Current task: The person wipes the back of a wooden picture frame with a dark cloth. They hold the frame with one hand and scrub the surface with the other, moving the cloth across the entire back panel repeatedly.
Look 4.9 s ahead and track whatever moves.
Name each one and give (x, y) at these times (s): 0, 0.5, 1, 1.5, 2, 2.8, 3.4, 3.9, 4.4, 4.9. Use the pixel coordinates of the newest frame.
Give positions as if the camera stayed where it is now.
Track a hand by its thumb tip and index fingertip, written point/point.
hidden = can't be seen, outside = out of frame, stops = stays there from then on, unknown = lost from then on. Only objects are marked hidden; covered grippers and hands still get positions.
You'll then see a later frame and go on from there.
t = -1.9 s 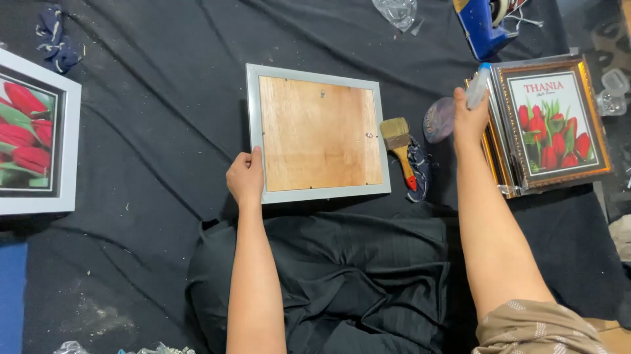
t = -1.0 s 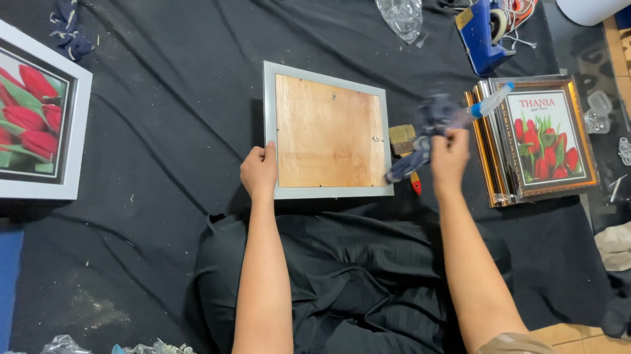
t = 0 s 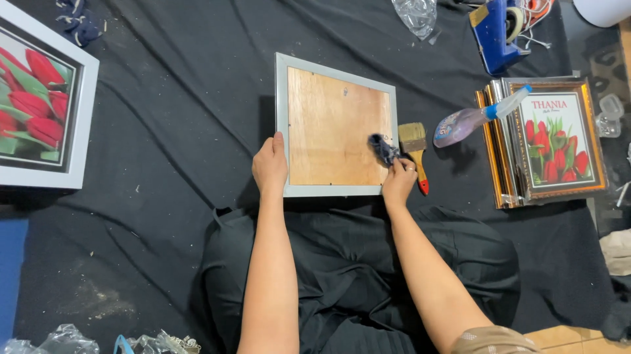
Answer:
dark blue patterned cloth: (385, 149) (298, 168) (316, 168) (388, 174) (295, 164) (292, 130) (304, 113) (385, 111) (338, 89) (356, 88)
left hand: (278, 134)/(284, 154) (278, 134)/(283, 152) (277, 134)/(284, 153) (279, 135)/(284, 152) (278, 133)/(275, 140) (280, 134)/(281, 157) (289, 134)/(280, 140) stops
right hand: (392, 167)/(393, 160) (293, 185)/(297, 183) (315, 180)/(319, 172) (390, 179)/(391, 170) (298, 178)/(294, 158) (296, 146)/(290, 124) (303, 131)/(302, 111) (386, 118)/(391, 112) (343, 101)/(339, 86) (361, 97)/(361, 89)

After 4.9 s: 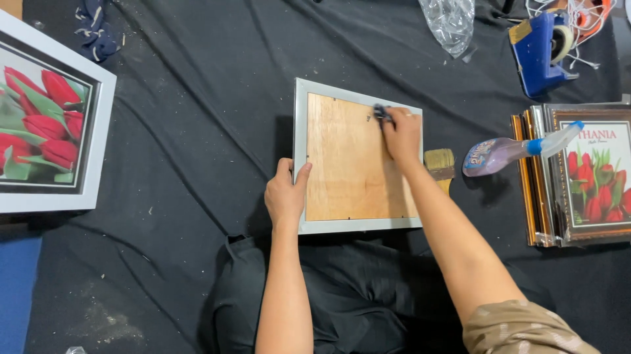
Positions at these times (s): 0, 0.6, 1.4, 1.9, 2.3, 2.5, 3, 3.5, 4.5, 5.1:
dark blue patterned cloth: (381, 114) (351, 108) (317, 199) (309, 113) (310, 137) (315, 195) (404, 212) (316, 217) (413, 179) (413, 133)
left hand: (309, 164)/(298, 170) (308, 163)/(296, 165) (293, 161)/(296, 173) (294, 157)/(297, 171) (295, 157)/(297, 170) (296, 159)/(297, 173) (296, 158)/(298, 172) (294, 159)/(296, 173) (308, 166)/(295, 175) (307, 163)/(295, 176)
right hand: (384, 119)/(384, 111) (352, 116)/(351, 107) (321, 214)/(307, 200) (316, 121)/(311, 110) (318, 147)/(311, 135) (321, 205)/(310, 193) (410, 217)/(404, 210) (326, 225)/(317, 217) (417, 181)/(422, 179) (418, 135)/(420, 133)

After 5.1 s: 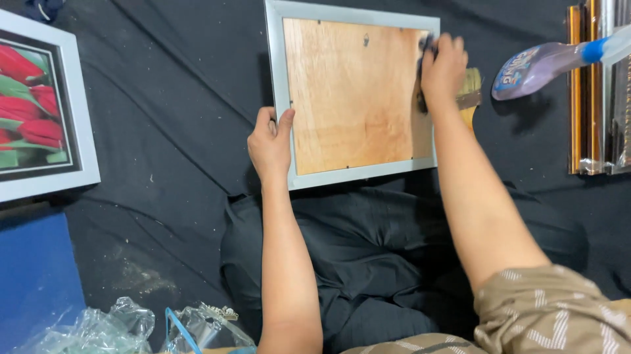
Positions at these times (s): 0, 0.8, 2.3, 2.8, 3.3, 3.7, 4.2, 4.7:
dark blue patterned cloth: (426, 51) (418, 27) (313, 49) (358, 51) (399, 50) (305, 95) (427, 95) (355, 124)
right hand: (433, 52)/(436, 50) (424, 33)/(426, 22) (319, 60)/(311, 45) (360, 65)/(363, 54) (400, 62)/(402, 50) (314, 113)/(304, 93) (424, 110)/(428, 98) (364, 138)/(358, 127)

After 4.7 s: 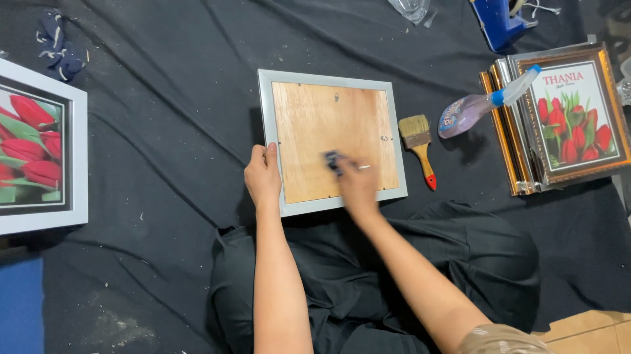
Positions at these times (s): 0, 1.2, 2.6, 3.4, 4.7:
dark blue patterned cloth: (333, 161) (296, 193) (400, 186) (288, 184) (342, 101)
right hand: (342, 174)/(336, 163) (298, 202)/(294, 193) (403, 190)/(404, 185) (292, 190)/(287, 183) (344, 87)/(342, 83)

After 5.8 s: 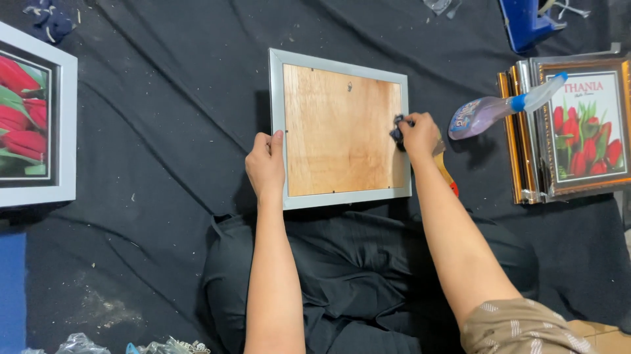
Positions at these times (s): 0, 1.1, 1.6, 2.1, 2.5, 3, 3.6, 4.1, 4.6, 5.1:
dark blue patterned cloth: (398, 130) (394, 170) (388, 88) (371, 163) (360, 143) (356, 95) (327, 141) (314, 115) (293, 133) (290, 120)
right hand: (403, 122)/(406, 120) (396, 173)/(399, 173) (390, 87)/(393, 83) (377, 175)/(368, 164) (369, 147)/(358, 139) (363, 107)/(355, 95) (333, 146)/(321, 141) (320, 124)/(310, 116) (288, 132)/(289, 127) (298, 130)/(286, 119)

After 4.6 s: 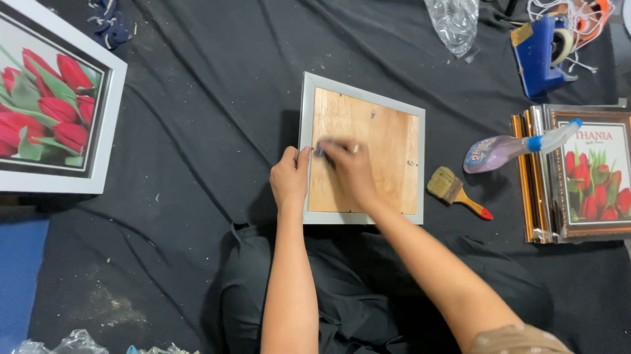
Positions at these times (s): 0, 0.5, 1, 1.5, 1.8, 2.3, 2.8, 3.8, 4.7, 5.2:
dark blue patterned cloth: (321, 148) (319, 137) (314, 173) (319, 101) (313, 170) (314, 164) (325, 98) (404, 119) (397, 140) (353, 144)
right hand: (317, 147)/(318, 143) (325, 147)/(315, 135) (319, 179)/(314, 166) (323, 107)/(322, 97) (323, 184)/(314, 167) (321, 170)/(312, 157) (331, 99)/(327, 91) (406, 124)/(409, 118) (400, 147)/(401, 138) (354, 153)/(355, 142)

